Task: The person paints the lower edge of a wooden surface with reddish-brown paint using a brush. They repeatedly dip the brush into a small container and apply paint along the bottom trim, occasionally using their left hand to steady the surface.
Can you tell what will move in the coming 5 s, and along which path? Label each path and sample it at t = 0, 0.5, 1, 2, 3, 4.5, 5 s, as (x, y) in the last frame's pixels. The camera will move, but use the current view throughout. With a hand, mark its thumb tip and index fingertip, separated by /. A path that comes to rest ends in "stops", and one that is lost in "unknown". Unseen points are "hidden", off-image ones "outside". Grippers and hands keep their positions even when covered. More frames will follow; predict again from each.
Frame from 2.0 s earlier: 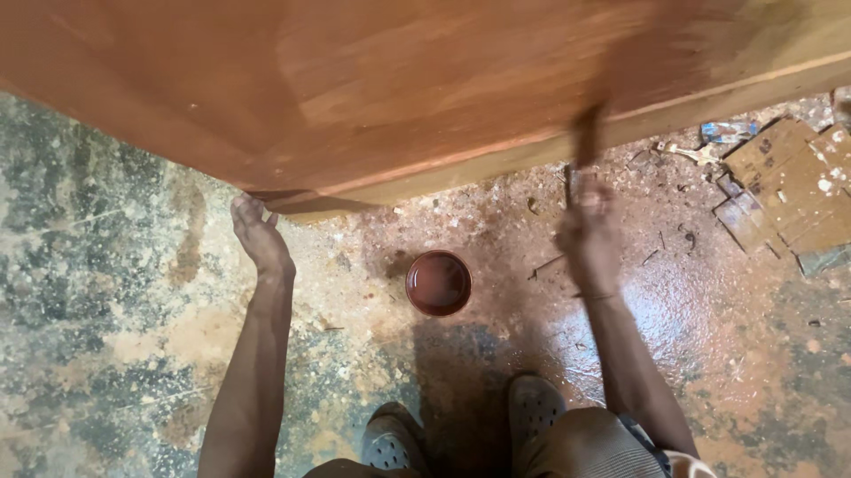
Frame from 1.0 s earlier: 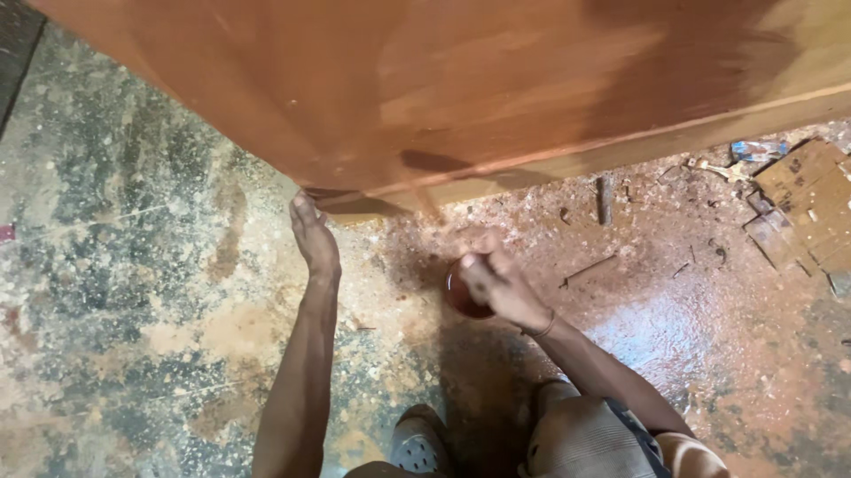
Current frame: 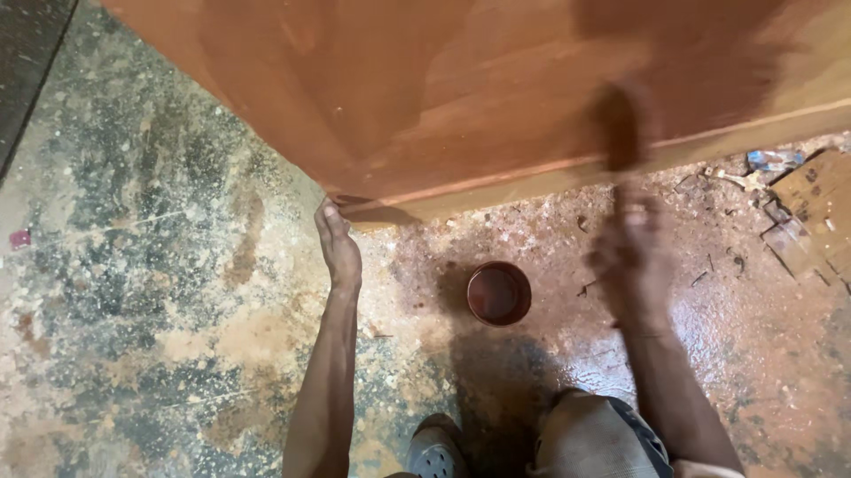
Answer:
wide paintbrush with wooden handle: (622, 159) (449, 238) (560, 108) (410, 142) (386, 244) (359, 226) (393, 147)
left hand: (328, 210)/(331, 197) (328, 209)/(331, 194) (331, 209)/(334, 193) (331, 213)/(338, 197) (314, 218)/(335, 192) (257, 245)/(274, 210) (264, 239)/(279, 205)
right hand: (629, 203)/(627, 192) (470, 256)/(458, 233) (590, 230)/(604, 184) (456, 255)/(446, 204) (414, 280)/(394, 259) (386, 260)/(377, 244) (460, 237)/(447, 171)

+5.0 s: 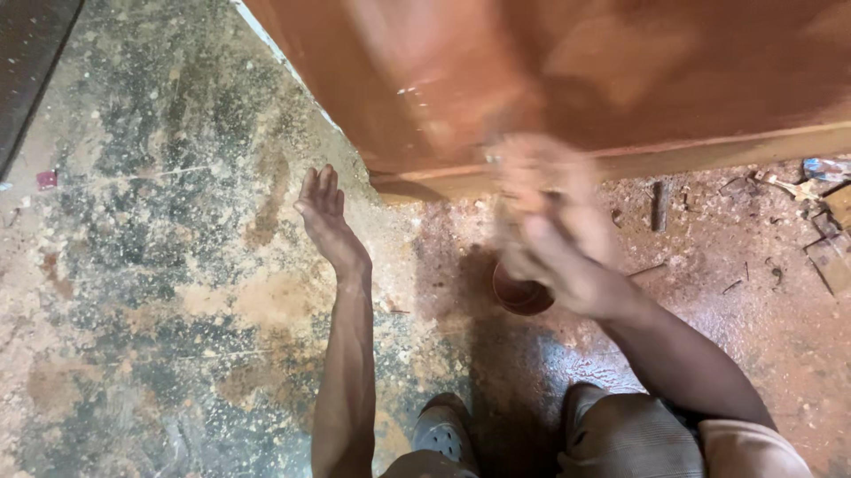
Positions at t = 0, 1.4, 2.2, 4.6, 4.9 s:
wide paintbrush with wooden handle: (465, 113) (641, 137) (689, 130) (564, 257) (543, 245)
left hand: (297, 204)/(310, 171) (558, 147)/(534, 53) (568, 156)/(534, 57) (611, 185)/(593, 84) (506, 290)/(506, 276)
right hand: (527, 217)/(522, 144) (666, 214)/(665, 179) (710, 223)/(711, 182) (580, 264)/(576, 273) (573, 299)/(569, 272)

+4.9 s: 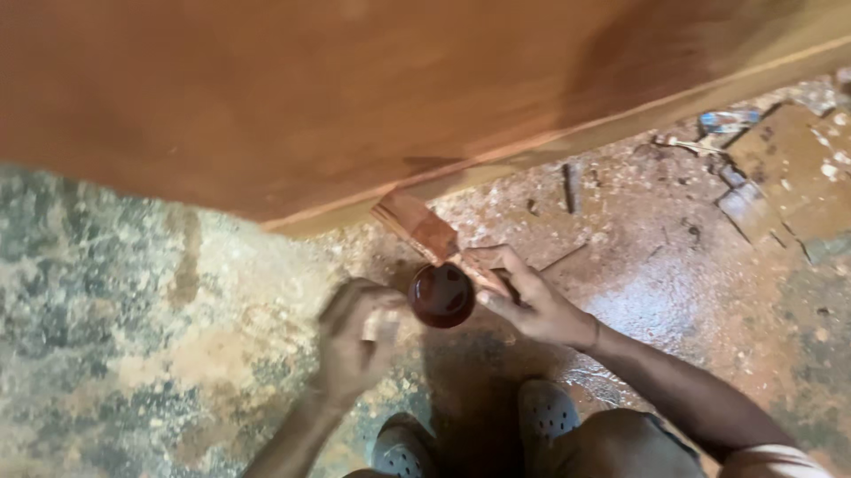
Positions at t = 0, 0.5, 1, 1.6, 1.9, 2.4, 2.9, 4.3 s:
wide paintbrush with wooden handle: (436, 243) (356, 294) (441, 316) (450, 291) (441, 310) (457, 358) (436, 318) (337, 264)
small round reddish-brown paint container: (441, 295) (441, 295) (441, 295) (453, 303) (453, 303) (464, 342) (452, 330) (452, 330)
left hand: (400, 302)/(403, 285) (379, 314)/(384, 297) (434, 355)/(425, 329) (450, 303)/(451, 298) (431, 337)/(434, 330) (441, 386)/(445, 368) (416, 371)/(420, 329) (353, 293)/(337, 272)
right hand: (475, 293)/(467, 265) (459, 290)/(438, 265) (478, 251)/(477, 249) (475, 272)/(475, 263) (477, 280)/(470, 268) (494, 314)/(497, 306) (490, 232)/(482, 214) (505, 205)/(491, 179)

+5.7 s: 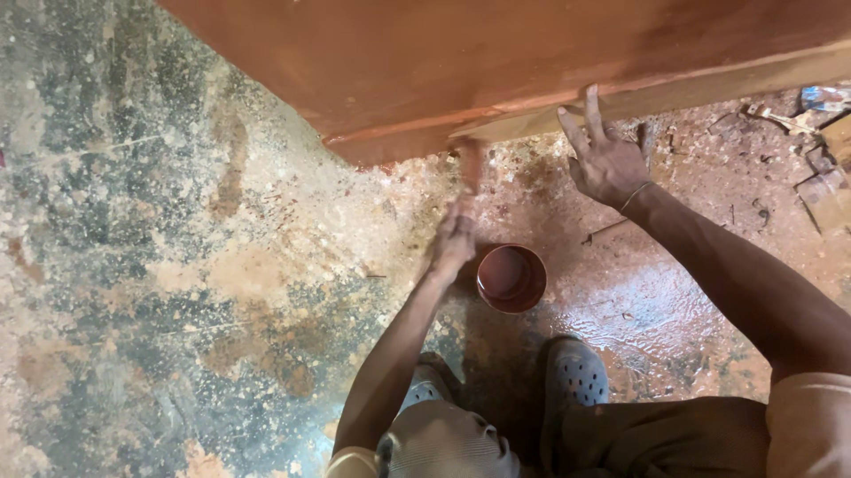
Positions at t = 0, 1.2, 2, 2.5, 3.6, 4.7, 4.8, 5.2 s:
wide paintbrush with wooden handle: (468, 183) (471, 168) (515, 134) (509, 159) (462, 170) (529, 144) (597, 154) (541, 158)
left hand: (468, 222)/(463, 195) (479, 215)/(458, 184) (423, 148)/(414, 118) (429, 158)/(408, 107) (452, 176)/(427, 125) stops
right hand: (572, 159)/(566, 110) (485, 197)/(481, 197) (527, 166)/(516, 163) (514, 185)/(514, 181) (488, 191)/(482, 182) (544, 169)/(535, 159) (598, 174)/(587, 164) (544, 200)/(538, 190)

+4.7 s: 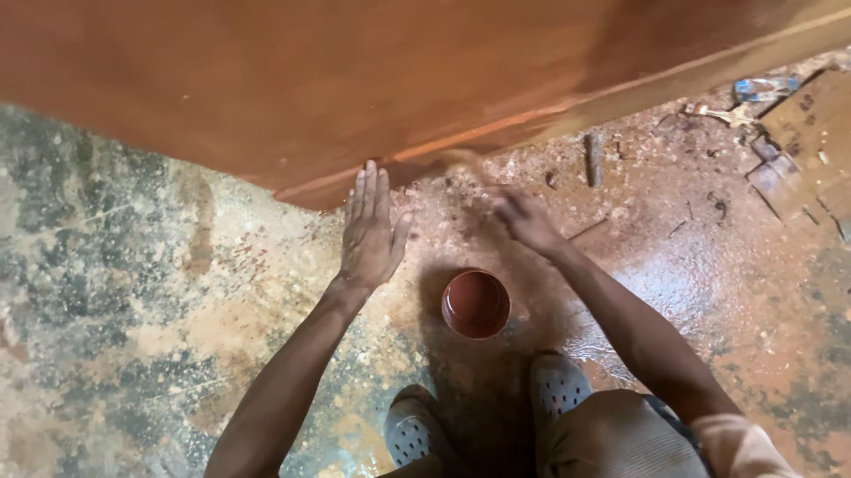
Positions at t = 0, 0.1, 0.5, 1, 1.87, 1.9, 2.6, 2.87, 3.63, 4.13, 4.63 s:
wide paintbrush with wooden handle: (481, 179) (547, 182) (498, 190) (573, 168) (656, 163) (662, 160) (667, 144) (587, 151) (582, 166) (603, 176) (512, 191)
left hand: (406, 217)/(377, 174) (408, 217)/(380, 174) (411, 219)/(383, 175) (413, 218)/(386, 176) (416, 217)/(390, 176) (416, 217)/(390, 176) (415, 215)/(389, 174) (416, 214)/(389, 176) outside unknown
right hand: (498, 202)/(490, 192) (550, 200)/(540, 192) (505, 229)/(500, 220) (573, 194)/(573, 174) (638, 181)/(648, 168) (636, 179)/(646, 166) (646, 171)/(658, 154) (588, 188)/(586, 169) (585, 198)/(589, 181) (594, 209)/(607, 190) (505, 224)/(506, 216)

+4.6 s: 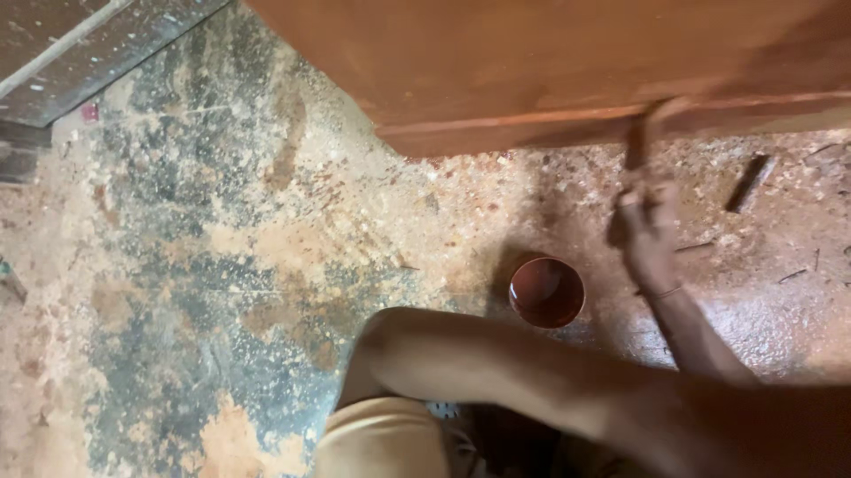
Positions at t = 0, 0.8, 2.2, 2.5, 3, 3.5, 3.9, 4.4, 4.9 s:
wide paintbrush with wooden handle: (641, 159) (767, 132) (577, 140) (837, 149) (622, 142) (833, 132) (729, 141) (576, 169) (750, 154)
left hand: outside (478, 129)/(465, 106) (503, 148)/(473, 103) (507, 157)/(479, 107) (508, 156)/(478, 107) (511, 159)/(486, 110) (507, 153)/(478, 108) stops
right hand: (620, 195)/(623, 187) (733, 173)/(760, 155) (596, 189)/(592, 168) (803, 173)/(817, 160) (632, 190)/(629, 168) (805, 171)/(815, 158) (722, 178)/(725, 158) (616, 197)/(612, 180) (711, 178)/(728, 161)

